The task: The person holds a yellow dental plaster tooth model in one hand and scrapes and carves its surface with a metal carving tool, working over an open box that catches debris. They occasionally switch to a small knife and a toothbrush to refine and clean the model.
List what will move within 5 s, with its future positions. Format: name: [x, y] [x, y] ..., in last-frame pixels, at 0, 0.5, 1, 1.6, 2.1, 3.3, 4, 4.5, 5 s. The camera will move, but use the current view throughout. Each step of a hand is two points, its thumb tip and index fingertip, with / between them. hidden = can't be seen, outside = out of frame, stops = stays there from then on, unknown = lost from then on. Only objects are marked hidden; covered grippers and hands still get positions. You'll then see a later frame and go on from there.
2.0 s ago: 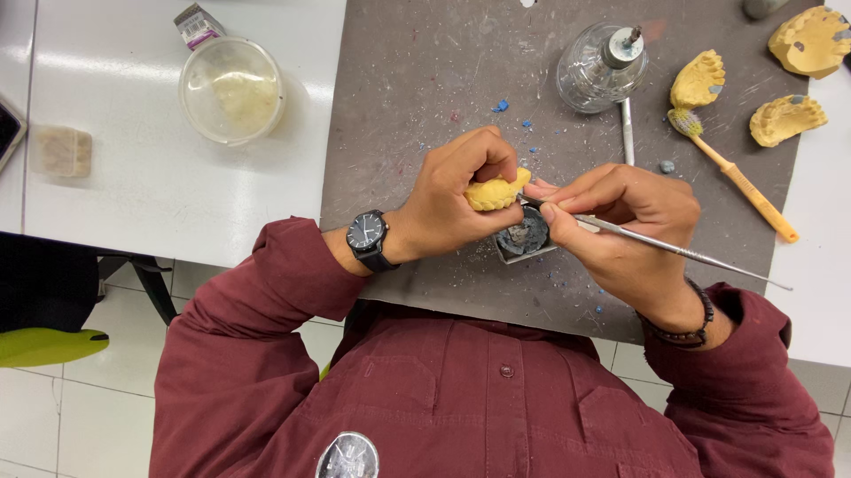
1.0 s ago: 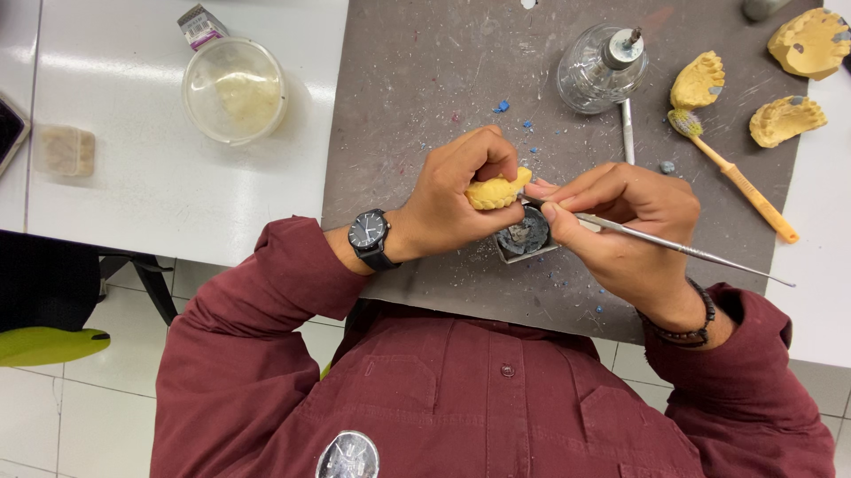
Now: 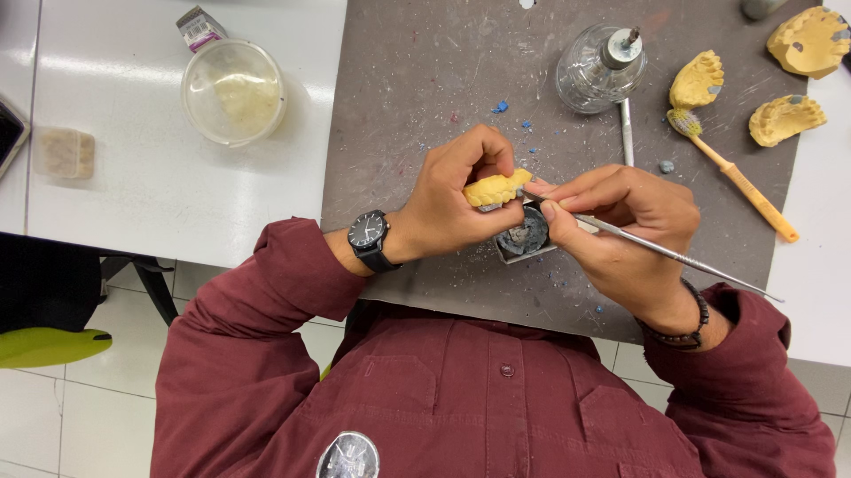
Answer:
yellow dental plaster model: [496, 190] [502, 184] [506, 170] [511, 164] [507, 189] [500, 197] [500, 196] [505, 186] [502, 183]
metal carving tool: [650, 246] [724, 204] [724, 202] [665, 214] [656, 219] [648, 265] [647, 263] [687, 237] [657, 247]
left hand: [519, 199]/[503, 168] [523, 210]/[505, 171] [529, 192]/[511, 156] [532, 176]/[518, 147] [537, 198]/[532, 156] [529, 204]/[520, 171] [528, 204]/[519, 170] [534, 194]/[524, 167] [529, 191]/[520, 160]
right hand: [548, 203]/[566, 205] [648, 152]/[641, 146] [719, 154]/[626, 160] [591, 169]/[600, 154] [582, 189]/[579, 171] [545, 208]/[567, 212] [543, 209]/[566, 212] [593, 183]/[612, 191] [564, 193]/[584, 203]

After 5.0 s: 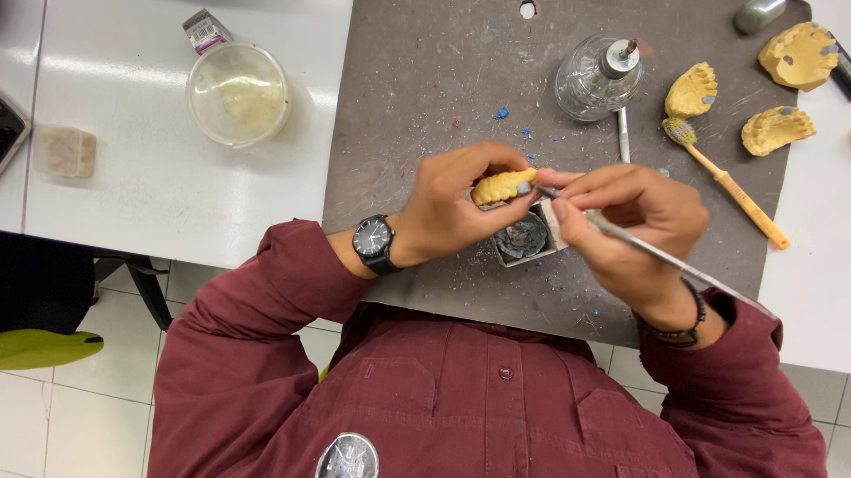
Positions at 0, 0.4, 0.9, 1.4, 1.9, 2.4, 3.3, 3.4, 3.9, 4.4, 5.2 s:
yellow dental plaster model: [503, 187] [504, 196] [504, 195] [508, 186] [510, 174] [509, 178] [511, 176] [522, 171] stops
metal carving tool: [654, 251] [629, 276] [629, 272] [676, 259] [724, 224] [667, 228] [652, 247] [655, 245] [624, 268] stops
left hand: [529, 195]/[520, 165] [525, 206]/[517, 173] [521, 205]/[515, 171] [535, 198]/[522, 172] [536, 188]/[527, 170] [538, 194]/[535, 183] [536, 200]/[540, 169] [533, 195]/[547, 151] [525, 200]/[532, 145] stops
right hand: [563, 198]/[582, 207] [541, 212]/[561, 213] [539, 215]/[559, 219] [586, 197]/[604, 190] [679, 175]/[616, 144] [595, 174]/[592, 177] [565, 200]/[579, 184] [570, 192]/[586, 180] [553, 201]/[576, 210] stops

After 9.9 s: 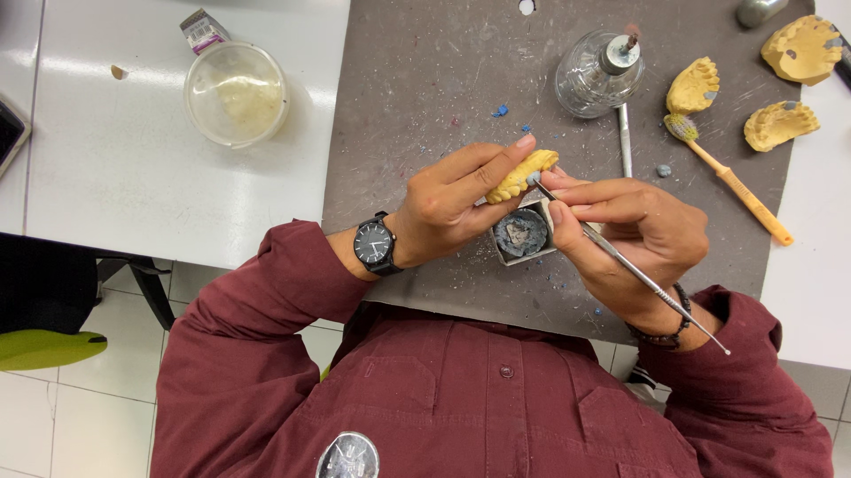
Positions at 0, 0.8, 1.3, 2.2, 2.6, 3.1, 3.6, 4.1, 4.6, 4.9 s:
metal carving tool: [632, 267] [703, 234] [622, 255] [681, 217] [679, 201] [660, 239] [639, 272] [626, 273] [678, 236] [683, 220]
left hand: [523, 193]/[527, 139] [532, 194]/[547, 158] [532, 207]/[554, 178] [533, 202]/[551, 169] [534, 196]/[551, 164] [525, 196]/[538, 143] [532, 199]/[540, 153] [527, 200]/[537, 154] [534, 193]/[546, 146] [532, 194]/[543, 154]
right hand: [556, 204]/[575, 205] [645, 163]/[639, 153] [590, 189]/[545, 165] [619, 159]/[626, 154] [602, 157]/[608, 138] [572, 183]/[590, 170] [557, 200]/[583, 203] [555, 200]/[573, 199] [605, 176]/[628, 171] [601, 165]/[618, 164]

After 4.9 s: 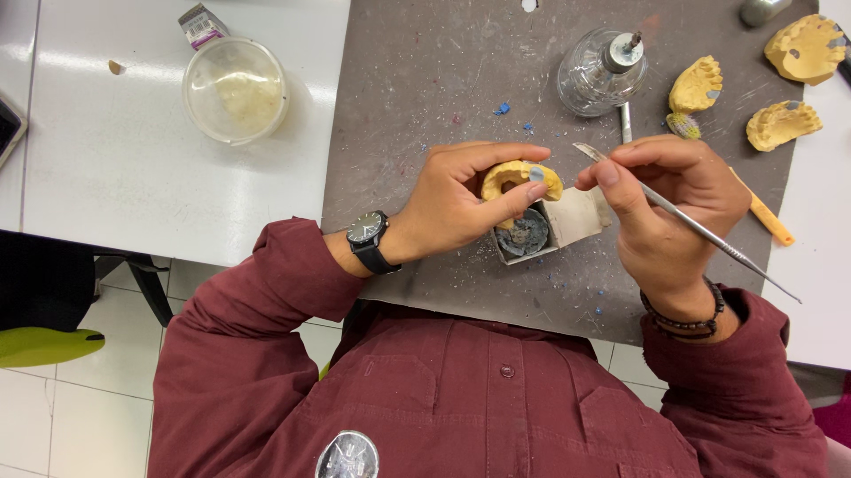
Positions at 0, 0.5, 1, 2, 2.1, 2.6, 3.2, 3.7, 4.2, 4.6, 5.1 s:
yellow dental plaster model: [520, 175] [503, 185] [501, 189] [532, 165] [531, 160] [533, 164] [543, 157] [536, 175] [532, 188] [526, 184] [525, 177]
metal carving tool: [686, 220] [654, 248] [647, 251] [693, 215] [676, 208] [680, 243] [676, 233] [739, 217] [737, 213] [732, 210] [694, 231]
left hand: [534, 193]/[545, 153] [518, 213]/[533, 153] [517, 211]/[531, 148] [525, 177]/[545, 141] [524, 176]/[545, 136] [522, 185]/[539, 138] [523, 180]/[543, 142] [527, 190]/[549, 153] [526, 194]/[553, 171] [522, 185]/[548, 171] [529, 193]/[545, 151]
right hand: [604, 164]/[621, 163] [553, 212]/[570, 206] [542, 215]/[559, 212] [626, 162]/[628, 158] [606, 160]/[614, 139] [585, 185]/[607, 183] [578, 185]/[598, 181] [678, 171]/[657, 156] [801, 167]/[659, 179] [730, 175]/[644, 183] [588, 189]/[611, 181]

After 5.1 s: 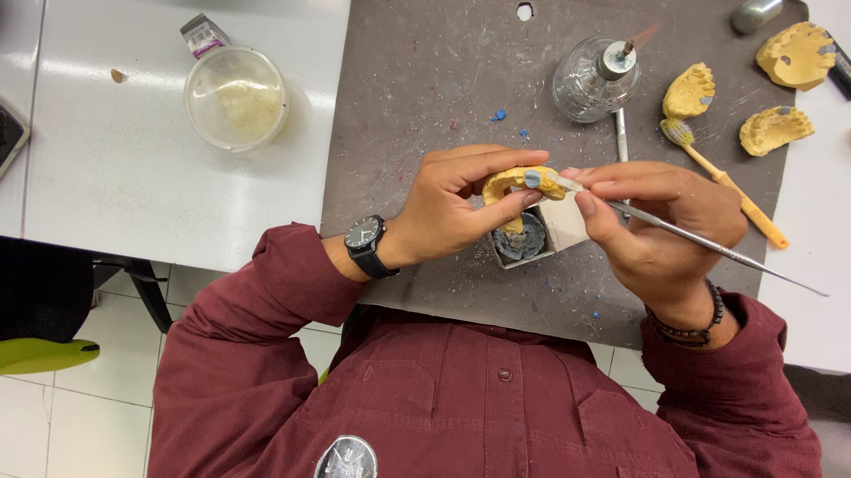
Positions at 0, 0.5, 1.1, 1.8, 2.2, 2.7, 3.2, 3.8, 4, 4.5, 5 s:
yellow dental plaster model: [521, 182] [521, 186] [520, 188] [516, 185] [514, 181] [524, 152] [527, 164] [519, 202] [519, 200] [521, 199] [518, 188]
metal carving tool: [687, 235] [663, 258] [670, 259] [654, 273] [731, 241] [716, 212] [691, 217] [661, 263] [656, 259] [652, 255] [734, 243]
left hand: [525, 198]/[541, 156] [525, 202]/[541, 163] [523, 204]/[539, 165] [521, 200]/[536, 161] [521, 191]/[544, 165] [516, 180]/[539, 118] [520, 192]/[537, 138] [521, 234]/[539, 179] [522, 233]/[538, 180] [522, 230]/[540, 177] [505, 202]/[529, 171]
right hand: [583, 194]/[605, 186] [568, 198]/[590, 197] [572, 205]/[595, 200] [560, 211]/[578, 208] [661, 181]/[630, 158] [778, 179]/[630, 178] [650, 165]/[612, 159] [565, 206]/[587, 205] [558, 199]/[579, 198] [552, 194]/[576, 197] [648, 176]/[664, 176]

